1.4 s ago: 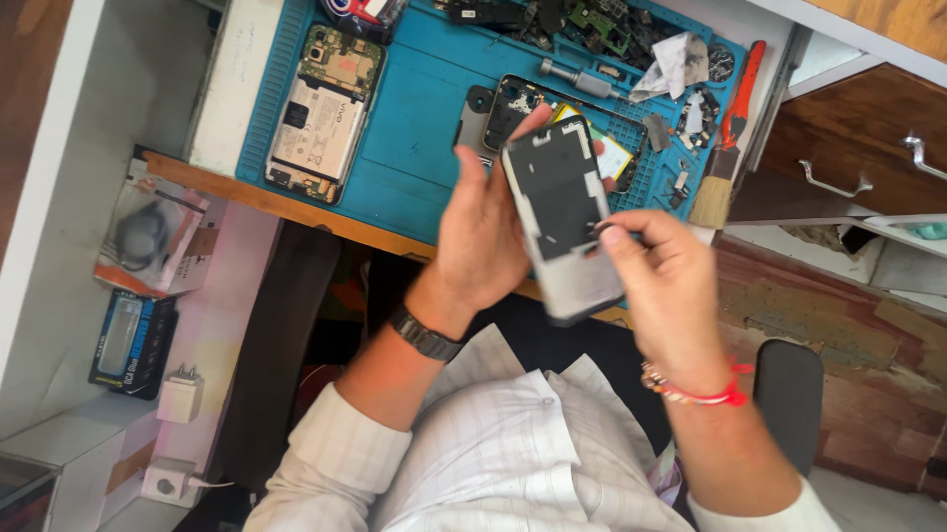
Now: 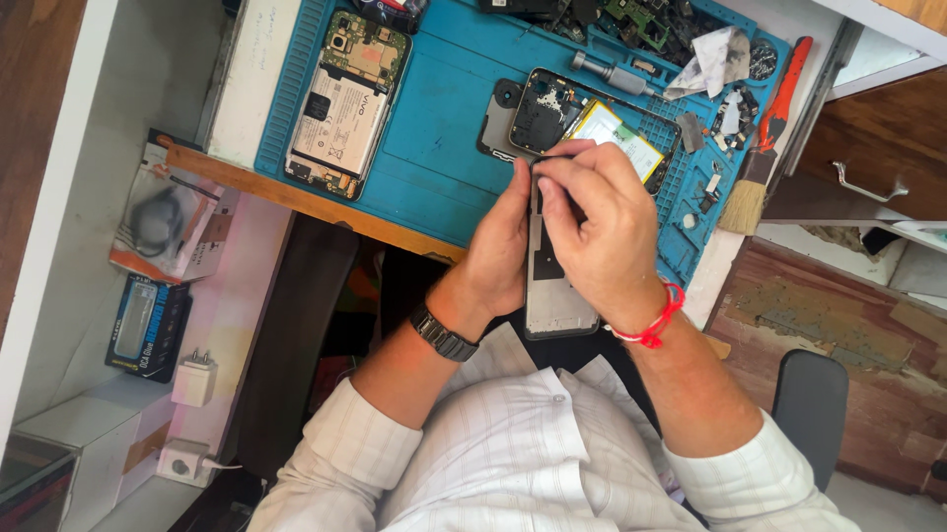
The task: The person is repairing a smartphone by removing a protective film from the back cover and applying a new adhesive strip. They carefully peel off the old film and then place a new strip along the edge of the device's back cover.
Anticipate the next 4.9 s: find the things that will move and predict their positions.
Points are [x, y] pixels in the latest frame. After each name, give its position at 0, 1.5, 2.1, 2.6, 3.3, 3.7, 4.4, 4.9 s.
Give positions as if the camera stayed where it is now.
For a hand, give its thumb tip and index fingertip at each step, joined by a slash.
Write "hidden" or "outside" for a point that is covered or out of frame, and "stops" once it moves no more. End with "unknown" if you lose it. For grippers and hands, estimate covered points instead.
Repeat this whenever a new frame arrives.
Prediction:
small dark scraping blade: [539, 167] [543, 174] [538, 211] [536, 254] [538, 260] [541, 234] [544, 248] [541, 249]
left hand: [513, 159]/[581, 153] [524, 151]/[587, 146] [517, 154]/[580, 147] [511, 148]/[577, 139] [512, 146]/[579, 136] [515, 146]/[582, 134] [513, 142]/[580, 129] [512, 141]/[580, 125]
right hand: [544, 184]/[543, 173] [550, 207]/[548, 198] [543, 238]/[542, 229] [542, 259]/[540, 247] [542, 264]/[542, 253] [544, 241]/[547, 226] [550, 253]/[549, 240] [545, 257]/[545, 247]

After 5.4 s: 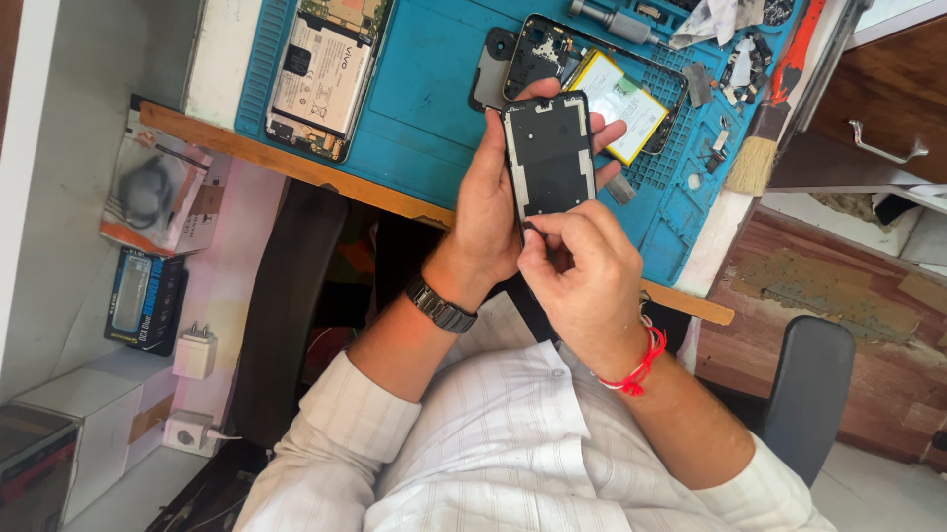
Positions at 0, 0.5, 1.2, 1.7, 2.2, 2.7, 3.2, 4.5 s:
small dark scraping blade: [530, 226] [528, 228] [528, 226] [528, 218] [526, 219] [565, 199] [542, 215] hidden
right hand: [529, 232]/[536, 221] [527, 234]/[535, 225] [524, 232]/[533, 223] [523, 226]/[532, 212] [520, 226]/[529, 211] [579, 201]/[576, 176] [546, 222]/[536, 205] [532, 257]/[535, 243]

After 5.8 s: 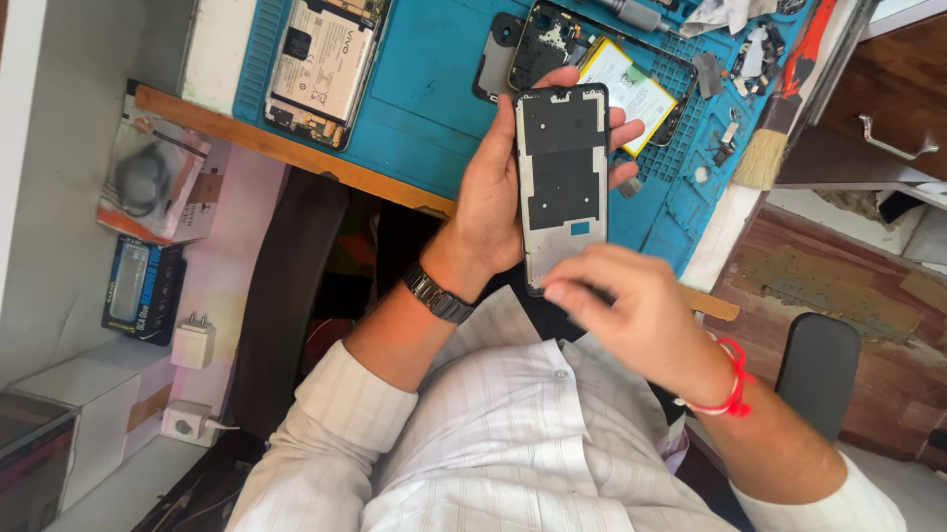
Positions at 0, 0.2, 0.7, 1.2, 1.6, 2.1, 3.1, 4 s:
small dark scraping blade: hidden hidden [563, 242] [532, 230] [527, 235] [526, 256] [524, 250] [521, 230]
left hand: [497, 94]/[572, 78] [494, 95]/[571, 77] [494, 94]/[573, 73] [494, 94]/[572, 69] [493, 93]/[568, 67] [487, 93]/[557, 69] stops
right hand: [560, 295]/[552, 287] [578, 280]/[575, 277] [562, 251]/[567, 227] [545, 233]/[542, 221] [538, 238]/[535, 228] [534, 250]/[530, 239] [538, 267]/[530, 257] [530, 247]/[525, 237]

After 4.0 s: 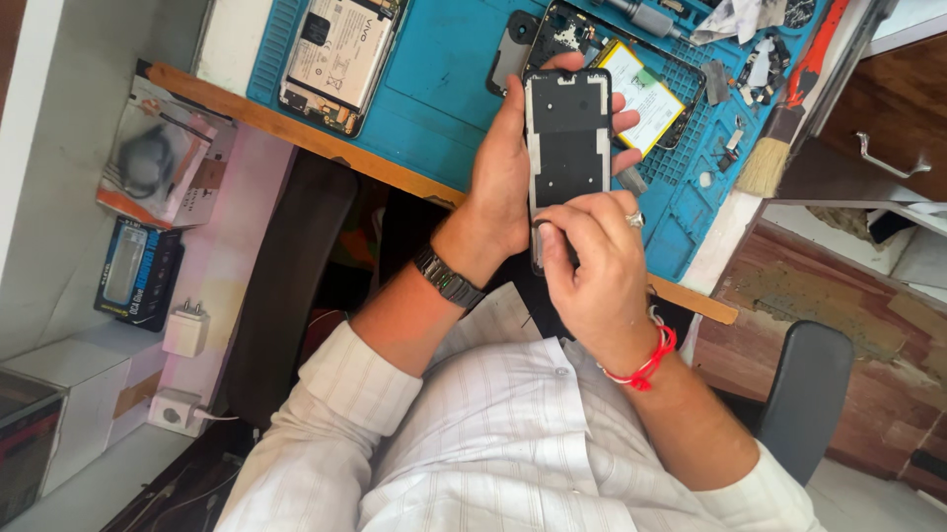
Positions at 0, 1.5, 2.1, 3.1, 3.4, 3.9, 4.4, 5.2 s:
black and silver phone mid-frame: [571, 170] [574, 174] [572, 173] [576, 179] [587, 212] [636, 179] [630, 169] [629, 173]
small dark scraping blade: [539, 223] [539, 218] hidden hidden [642, 154] [727, 186] [552, 135] [544, 157]
left hand: [507, 75]/[580, 62] [511, 74]/[586, 62] [507, 74]/[582, 57] [519, 73]/[601, 65] [560, 90]/[651, 138] [542, 94]/[631, 126] [541, 95]/[616, 115] [546, 102]/[619, 134]
right hand: [547, 241]/[543, 231] [545, 227]/[546, 214] [551, 275]/[544, 258] [580, 268]/[566, 258] [648, 162]/[645, 154] [726, 191]/[731, 187] [558, 143]/[564, 127] [557, 155]/[558, 141]

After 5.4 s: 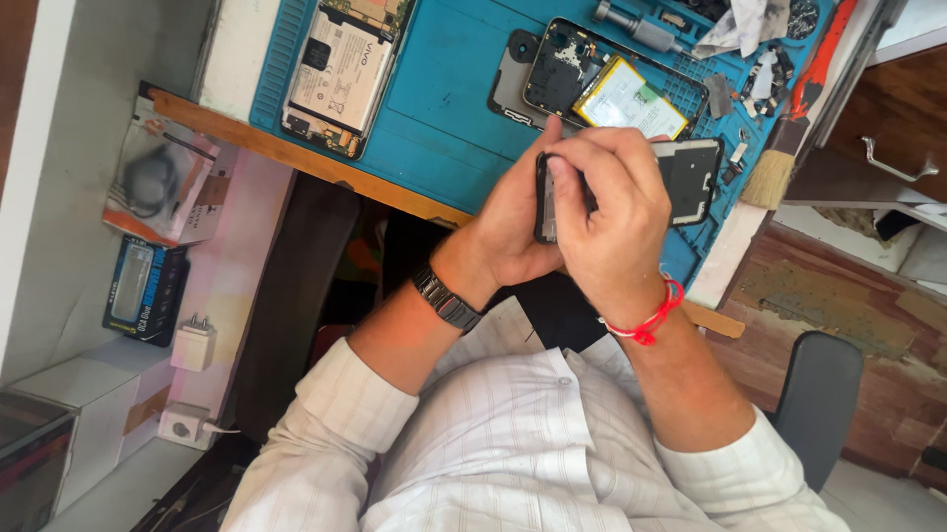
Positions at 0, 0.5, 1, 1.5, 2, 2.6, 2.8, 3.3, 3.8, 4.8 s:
small dark scraping blade: [549, 155] [543, 200] hidden hidden hidden hidden hidden [552, 163] [549, 168] hidden
left hand: [551, 118]/[616, 155] [550, 123]/[624, 145] [549, 131]/[613, 156] [544, 129]/[615, 151] [535, 132]/[610, 152] [546, 135]/[610, 158] [550, 131]/[613, 157] [542, 129]/[624, 155] [545, 137]/[620, 155] [534, 128]/[605, 162]
right hand: [560, 169]/[559, 157] [554, 191]/[553, 180] [553, 205]/[549, 197] [545, 229]/[542, 219] [544, 241]/[543, 233] [542, 229]/[541, 218] [547, 199]/[549, 186] [552, 169]/[562, 157] [554, 178]/[563, 169] [544, 236]/[539, 224]

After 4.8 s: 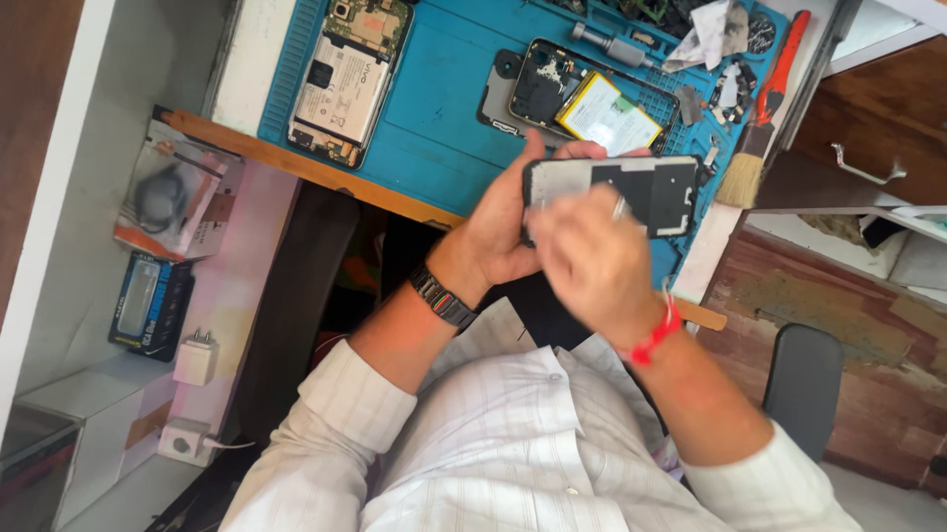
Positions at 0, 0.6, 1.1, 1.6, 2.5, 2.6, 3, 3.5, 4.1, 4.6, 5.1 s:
black and silver phone mid-frame: [610, 199] [613, 208] [622, 223] [590, 332] [595, 240] [595, 231] [579, 224] stops
small dark scraping blade: hidden hidden hidden hidden hidden [704, 262] [609, 141] [566, 126] [564, 129] [558, 137] [562, 144]
left hand: [528, 129]/[595, 159] [516, 123]/[589, 167] [522, 123]/[601, 187] [504, 200]/[587, 219] [511, 139]/[616, 121] [519, 126]/[621, 118] [534, 116]/[622, 126] [532, 112]/[618, 112] [534, 117]/[610, 127] [528, 124]/[602, 139] [531, 122]/[602, 135]
right hand: [539, 229]/[534, 216] [568, 254]/[563, 243] [591, 336]/[617, 318] [664, 355]/[650, 335] [643, 290]/[643, 262] [684, 271]/[696, 226] [611, 153]/[615, 122] [572, 137]/[576, 123] [570, 138]/[573, 122] [565, 148]/[563, 133] [570, 150]/[567, 135]

